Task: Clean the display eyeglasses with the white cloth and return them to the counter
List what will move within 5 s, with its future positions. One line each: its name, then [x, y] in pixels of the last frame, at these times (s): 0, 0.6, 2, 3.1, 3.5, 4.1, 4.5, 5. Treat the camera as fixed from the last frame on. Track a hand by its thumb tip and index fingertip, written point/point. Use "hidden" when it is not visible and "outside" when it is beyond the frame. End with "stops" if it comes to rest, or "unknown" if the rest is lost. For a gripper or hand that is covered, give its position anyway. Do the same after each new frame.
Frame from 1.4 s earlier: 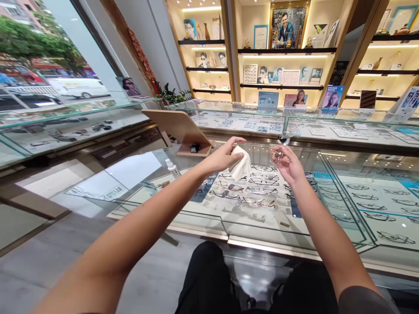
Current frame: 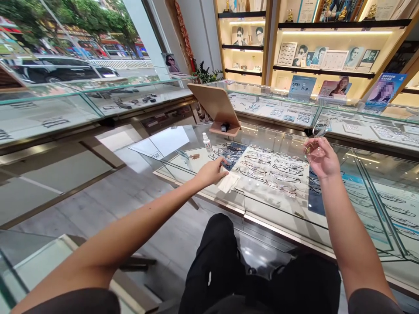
thin metal-framed eyeglasses: [314, 140] [322, 135] [290, 146] [308, 142] [313, 142] stops
small white spray bottle: [208, 144] [206, 135] [282, 145] [287, 144] [239, 141] [195, 138] [196, 141] [198, 141]
left hand: [228, 174]/[225, 166] [216, 134]/[212, 135] [289, 137]/[279, 157] [297, 140]/[285, 156] unknown
right hand: [317, 139]/[318, 142] [327, 138]/[325, 140] [288, 153]/[290, 159] [303, 144]/[304, 151] [309, 142]/[311, 148] [315, 141]/[315, 145] stops

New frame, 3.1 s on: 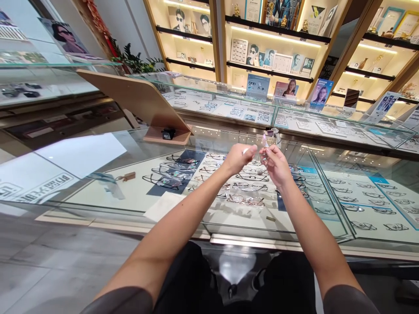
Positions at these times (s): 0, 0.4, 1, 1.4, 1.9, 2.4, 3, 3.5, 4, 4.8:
thin metal-framed eyeglasses: [269, 145] [274, 144] [276, 142] [278, 143] [276, 144] [275, 144] [275, 143] [274, 144] stops
white cleaning cloth: [162, 207] [162, 207] [162, 207] [162, 207] [162, 207] [181, 210] [188, 206] [187, 202] [186, 202] hidden
small white spray bottle: [247, 152] [186, 152] [117, 153] [120, 156] stops
right hand: [264, 148]/[267, 154] [270, 145]/[273, 149] [276, 143]/[277, 146] [276, 142]/[278, 145] [273, 143]/[276, 146] [272, 142]/[275, 146] [271, 143]/[274, 147] [272, 143]/[274, 146] [270, 143]/[273, 147] [267, 147]/[270, 150]

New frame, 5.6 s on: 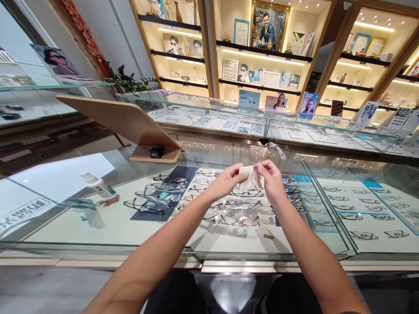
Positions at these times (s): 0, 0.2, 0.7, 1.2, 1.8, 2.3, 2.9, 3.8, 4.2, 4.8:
thin metal-framed eyeglasses: [266, 159] [263, 158] [260, 160] [258, 160] [256, 163] [254, 162] [256, 163] [244, 168] stops
white cleaning cloth: [249, 177] [247, 179] [253, 179] [256, 182] [248, 180] [253, 182] [252, 181] [241, 169] [244, 166] [243, 165]
left hand: [251, 172]/[240, 177] [252, 173]/[240, 178] [257, 177]/[248, 172] [260, 181]/[258, 182] [258, 177]/[254, 176] [261, 182]/[256, 182] [259, 181]/[259, 176] [235, 155]/[249, 164] [247, 169]/[248, 168] [248, 170]/[248, 166]
right hand: [255, 163]/[257, 168] [252, 165]/[255, 171] [257, 166]/[258, 171] [255, 166]/[257, 171] [254, 167]/[252, 172] [255, 166]/[257, 172] [255, 165]/[255, 170] [243, 175]/[247, 182] [245, 176]/[247, 182] [246, 173]/[245, 181]

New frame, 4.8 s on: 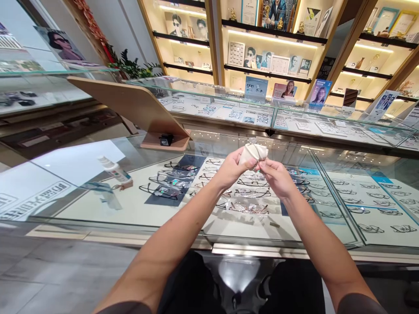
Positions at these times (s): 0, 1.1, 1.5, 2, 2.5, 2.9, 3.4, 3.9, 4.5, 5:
thin metal-framed eyeglasses: [256, 154] [271, 111] [263, 108] [259, 89] [266, 95] [272, 93] [271, 93] [268, 95] [267, 88] [266, 89]
white cleaning cloth: [253, 154] [234, 106] [229, 116] [182, 90] [203, 96] [213, 96] [213, 99] [216, 101] stops
left hand: [259, 159]/[257, 155] [273, 129]/[259, 82] [271, 133]/[255, 89] [237, 106]/[202, 46] [255, 107]/[227, 66] [259, 109]/[236, 70] [255, 108]/[228, 62] [258, 108]/[228, 71] [256, 108]/[228, 67] [252, 104]/[226, 66]
right hand: [257, 162]/[254, 170] [279, 112]/[285, 124] [280, 112]/[282, 131] [288, 128]/[312, 69] [290, 115]/[303, 87] [299, 107]/[310, 85] [296, 108]/[308, 86] [295, 106]/[304, 84] [294, 103]/[301, 85] [291, 106]/[301, 87]

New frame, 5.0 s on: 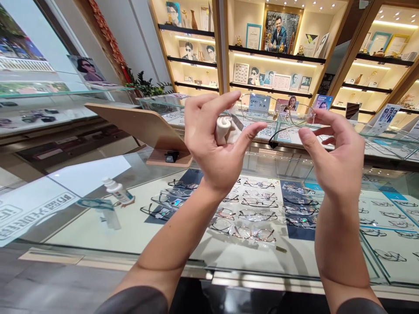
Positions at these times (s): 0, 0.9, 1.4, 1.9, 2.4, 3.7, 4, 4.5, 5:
white cleaning cloth: [227, 130] [223, 121] [223, 128] [223, 125] [228, 124] [227, 128] [227, 129] [226, 127] [224, 128]
left hand: [260, 131]/[235, 95] [259, 125]/[235, 93] [256, 130]/[227, 96] [261, 128]/[230, 93] [259, 126]/[239, 96] [263, 130]/[236, 97] [259, 134]/[232, 94] [260, 131]/[232, 91] [257, 127]/[224, 88]
right hand: [299, 130]/[308, 110] [304, 126]/[320, 108] [298, 126]/[312, 103] [302, 127]/[315, 101] [302, 127]/[316, 102] [298, 127]/[309, 109] [297, 127]/[309, 106] [297, 131]/[316, 102] [315, 124]/[313, 103]

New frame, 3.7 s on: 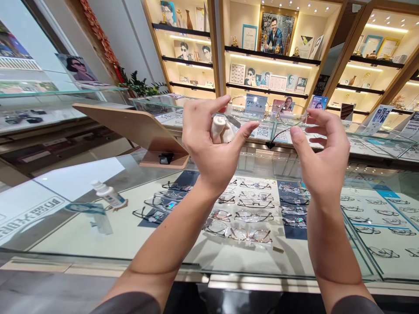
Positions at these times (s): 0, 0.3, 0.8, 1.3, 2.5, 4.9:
thin metal-framed eyeglasses: [267, 116] [267, 115] [267, 111] [265, 107] [267, 113] [263, 150]
white cleaning cloth: [221, 129] [221, 130] [220, 128] [218, 129] [221, 131] [246, 167]
left hand: [257, 130]/[230, 97] [253, 135]/[226, 94] [255, 131]/[226, 92] [252, 128]/[218, 89] [256, 131]/[219, 89] [271, 132]/[264, 151]
right hand: [293, 128]/[303, 109] [291, 128]/[303, 107] [292, 131]/[310, 103] [308, 124]/[307, 104] [315, 119]/[309, 115] [269, 151]/[265, 140]

